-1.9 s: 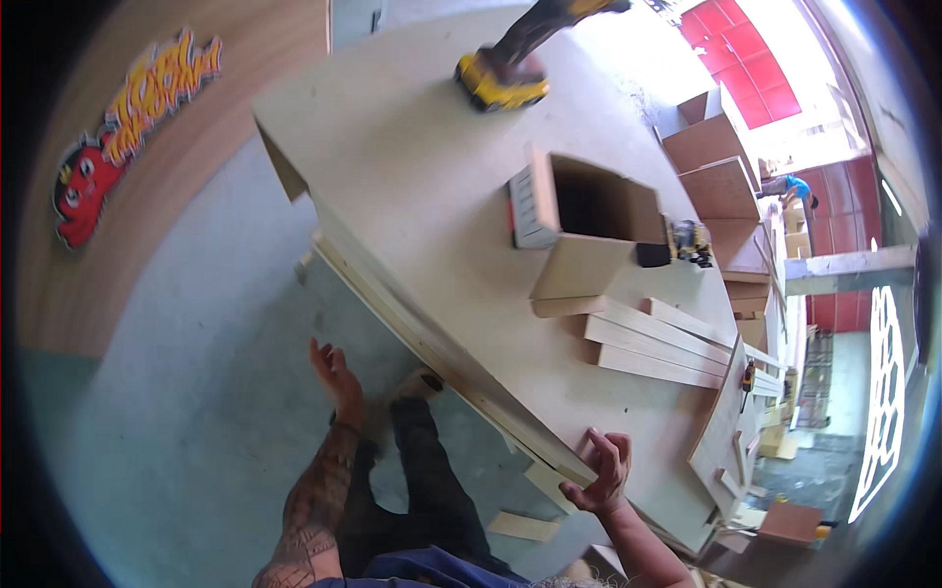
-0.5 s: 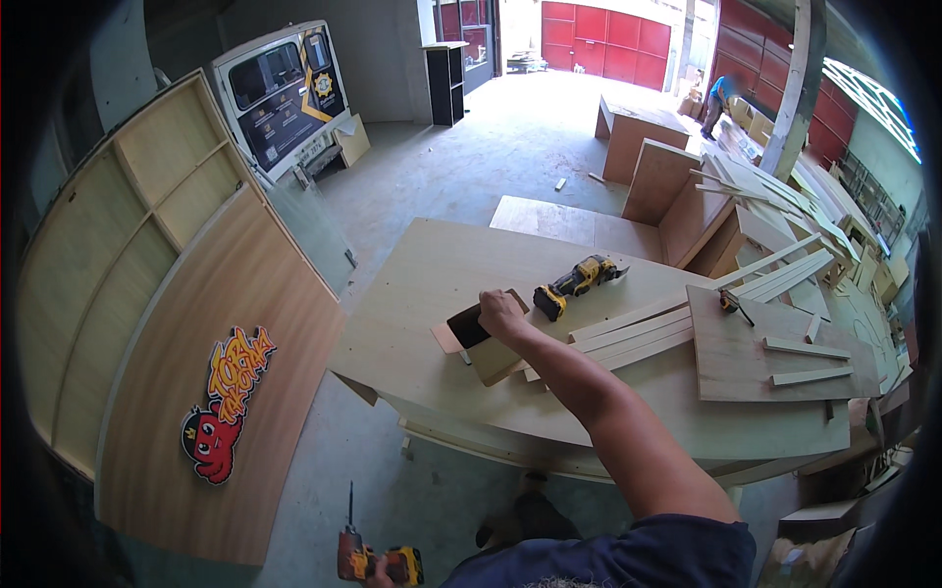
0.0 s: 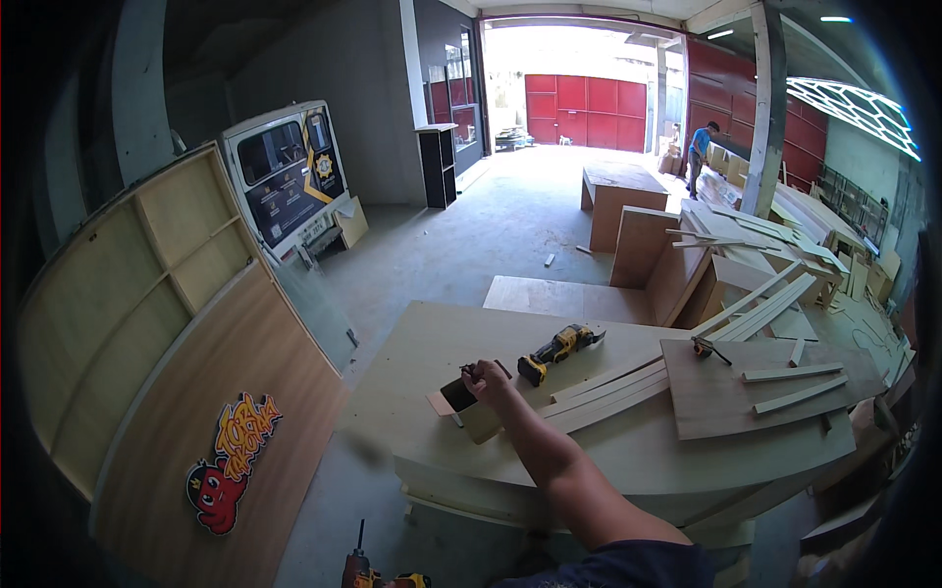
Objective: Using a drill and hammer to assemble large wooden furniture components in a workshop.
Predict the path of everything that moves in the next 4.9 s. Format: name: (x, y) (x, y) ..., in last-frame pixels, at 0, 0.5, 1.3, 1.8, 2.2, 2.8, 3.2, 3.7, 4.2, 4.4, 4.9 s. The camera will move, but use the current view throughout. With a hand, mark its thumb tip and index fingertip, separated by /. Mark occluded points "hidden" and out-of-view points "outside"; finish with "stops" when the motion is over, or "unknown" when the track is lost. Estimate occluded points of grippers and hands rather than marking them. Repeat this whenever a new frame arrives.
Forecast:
yellow and red cordless impact driver: (371, 576) outside outside outside outside outside (418, 577) (427, 549) stops
handful of black screws: (473, 370) (470, 376) (468, 533) (466, 527) (459, 537) (449, 540) hidden hidden hidden hidden hidden
black screw: hidden hidden hidden (456, 524) (452, 531) (439, 524) (398, 517) (412, 502) stops
left hand: (389, 540)/(381, 530) outside/(389, 586) outside/(413, 587) outside outside outside (399, 565)/(410, 565) (411, 536)/(419, 538) stops
right hand: (472, 363)/(473, 364) (465, 373)/(463, 371) (463, 523)/(464, 526) (461, 521)/(459, 521) (456, 527)/(454, 532) (442, 531)/(440, 537) (392, 439)/(399, 437) (417, 391)/(424, 399) (441, 378)/(447, 385) stops

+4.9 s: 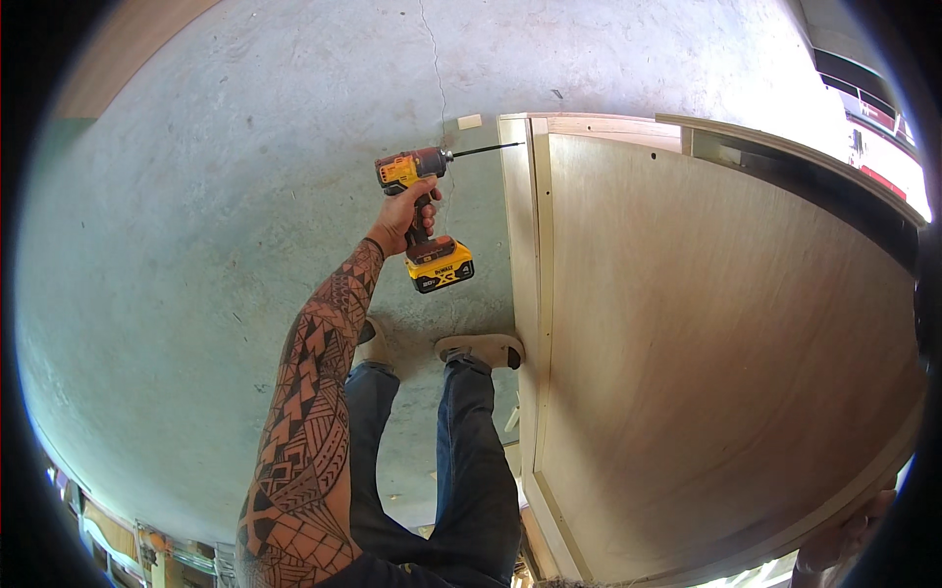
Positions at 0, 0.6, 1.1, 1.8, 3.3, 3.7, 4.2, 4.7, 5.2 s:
yellow and red cordless impact driver: (421, 209) (426, 207) (438, 221) (263, 465) (345, 532) (390, 550) (435, 543) (483, 573) (463, 581)
handful of black screws: hidden hidden hidden hidden (403, 560) (447, 569) (448, 565) (475, 563) hidden
left hand: (433, 181)/(434, 197) (440, 178)/(440, 196) (440, 195)/(452, 209) (245, 436)/(267, 445) (352, 535)/(344, 525) (377, 558)/(370, 551) (426, 550)/(421, 542) (475, 577)/(483, 566) (459, 584)/(471, 576)

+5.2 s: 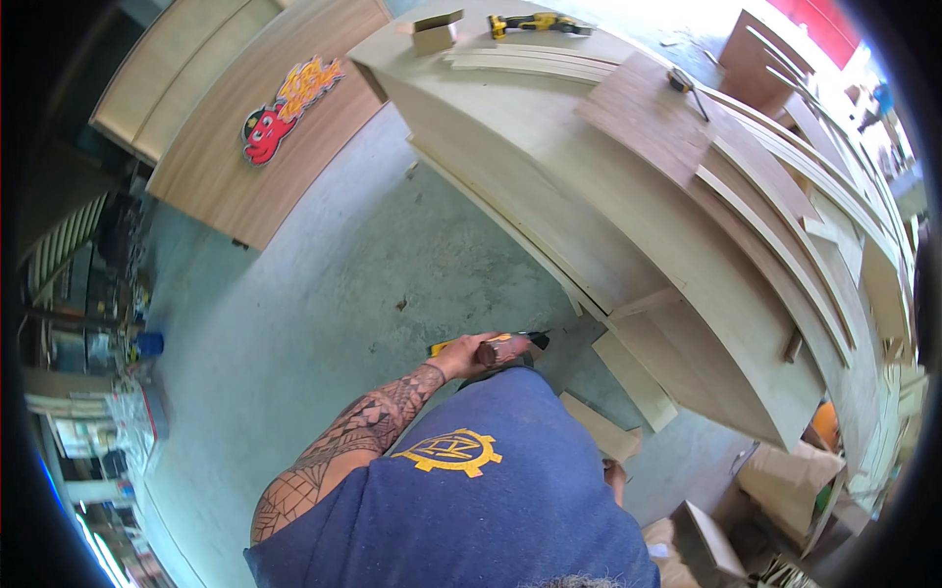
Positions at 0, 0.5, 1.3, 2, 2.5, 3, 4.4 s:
yellow and red cordless impact driver: (497, 350) (417, 366) (511, 234) (368, 254) (357, 201) (370, 178) (400, 192)
left hand: (499, 364)/(502, 336) (427, 382)/(420, 369) (523, 246)/(519, 238) (380, 246)/(379, 252) (361, 190)/(364, 191) (373, 170)/(373, 173) (402, 185)/(405, 186)
right hand: (611, 458)/(605, 459) (651, 411)/(644, 411) (652, 340)/(647, 344) (541, 255)/(548, 257) (514, 232)/(519, 240) (457, 188)/(456, 195) (503, 221)/(500, 231)

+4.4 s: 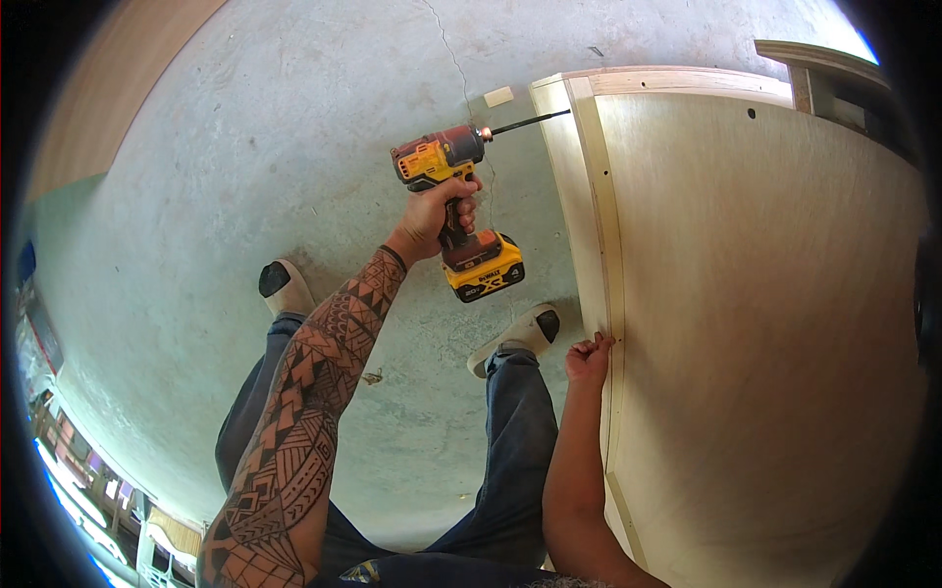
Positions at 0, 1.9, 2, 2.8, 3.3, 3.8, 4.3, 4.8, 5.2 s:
yellow and red cordless impact driver: (453, 203) (458, 255) (463, 256) (475, 267) (480, 266) (456, 264) stops
handful of black screws: hidden (578, 266) (581, 262) (582, 257) (580, 263) (569, 240) (571, 209) stops
left hand: (470, 184)/(474, 185) (477, 258)/(482, 259) (479, 261)/(484, 261) (496, 270)/(496, 259) (504, 270)/(499, 262) (476, 261)/(478, 263) stops
right hand: (616, 337)/(595, 328) (622, 263)/(603, 258) (621, 255)/(599, 252) (585, 243)/(596, 249) (593, 252)/(586, 250) (578, 232)/(575, 229) (581, 212)/(583, 206) stops

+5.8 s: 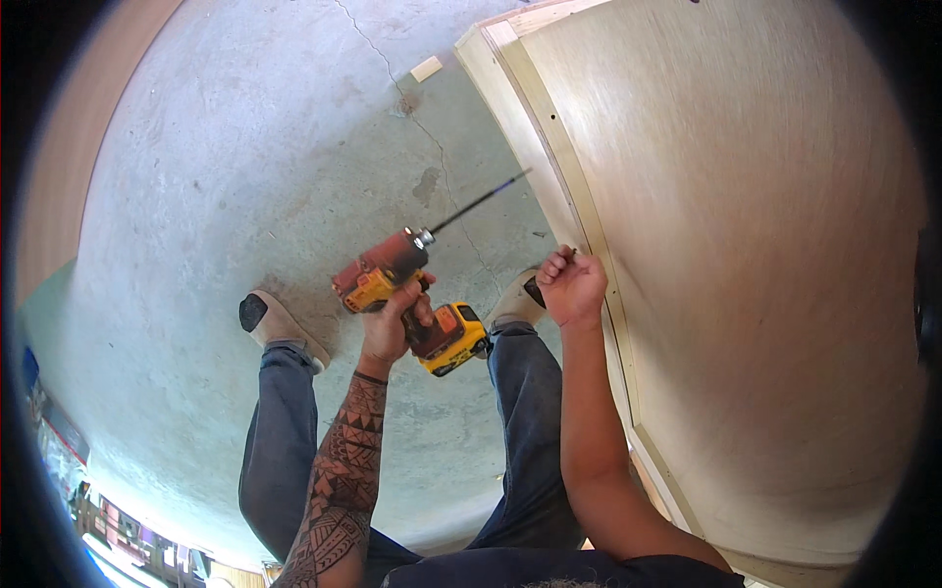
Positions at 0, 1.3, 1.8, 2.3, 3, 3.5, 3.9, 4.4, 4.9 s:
yellow and red cordless impact driver: (405, 297) (367, 201) (372, 200) (381, 196) (307, 301) (321, 275) (377, 250) (236, 432) (239, 476)
black screw: (524, 173) (491, 59) (493, 58) hidden hidden hidden hidden hidden hidden
left hand: (411, 284)/(426, 281) (368, 168)/(391, 174) (373, 165)/(388, 181) (380, 156)/(400, 172) (327, 288)/(316, 284) (336, 283)/(323, 285) (381, 260)/(368, 261) (262, 424)/(253, 413) (259, 489)/(233, 460)
right hand: (578, 242)/(561, 248) (603, 248)/(577, 251) (605, 253)/(578, 259) (602, 258)/(575, 262) (541, 239)/(547, 235) (522, 236)/(519, 245) (513, 266)/(518, 278) (600, 502)/(590, 504) (551, 543)/(549, 547)

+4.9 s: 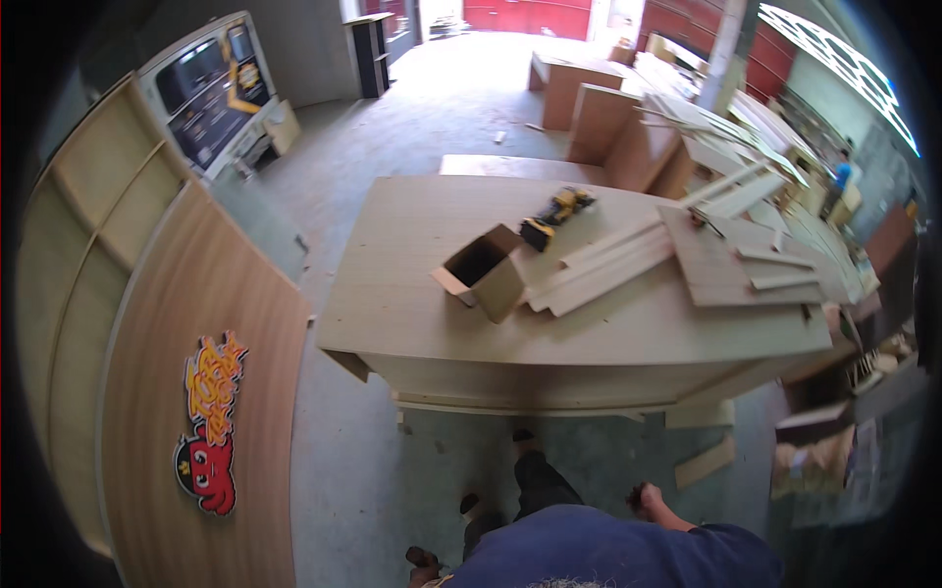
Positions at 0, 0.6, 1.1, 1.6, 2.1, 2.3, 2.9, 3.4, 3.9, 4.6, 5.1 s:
yellow and red cordless impact driver: (424, 562) (487, 513) (593, 483) (723, 434) (766, 493) (731, 566) (736, 547) (738, 533) (682, 557) (633, 581) (634, 586)
wooden-handled claw hammer: hidden (806, 301) (806, 301) (806, 301) (806, 301) (803, 297) (815, 282) (798, 292) (790, 350) (669, 410) (670, 422)
left hand: (433, 559)/(420, 560) (511, 509)/(493, 511) (602, 501)/(584, 504) (720, 447)/(721, 434) (810, 344)/(811, 321) (808, 320)/(802, 305) (811, 289)/(808, 283) (801, 278)/(796, 273) (777, 371)/(782, 362) (663, 414)/(666, 411) (666, 418)/(666, 415)
right hand: (640, 483)/(638, 486) (673, 510)/(668, 513) (736, 535)/(731, 535) (749, 435)/(734, 453) (770, 501)/(764, 505) (740, 563)/(731, 571) (739, 533)/(733, 537) (745, 539)/(734, 542) (693, 558)/(677, 569) outside outside

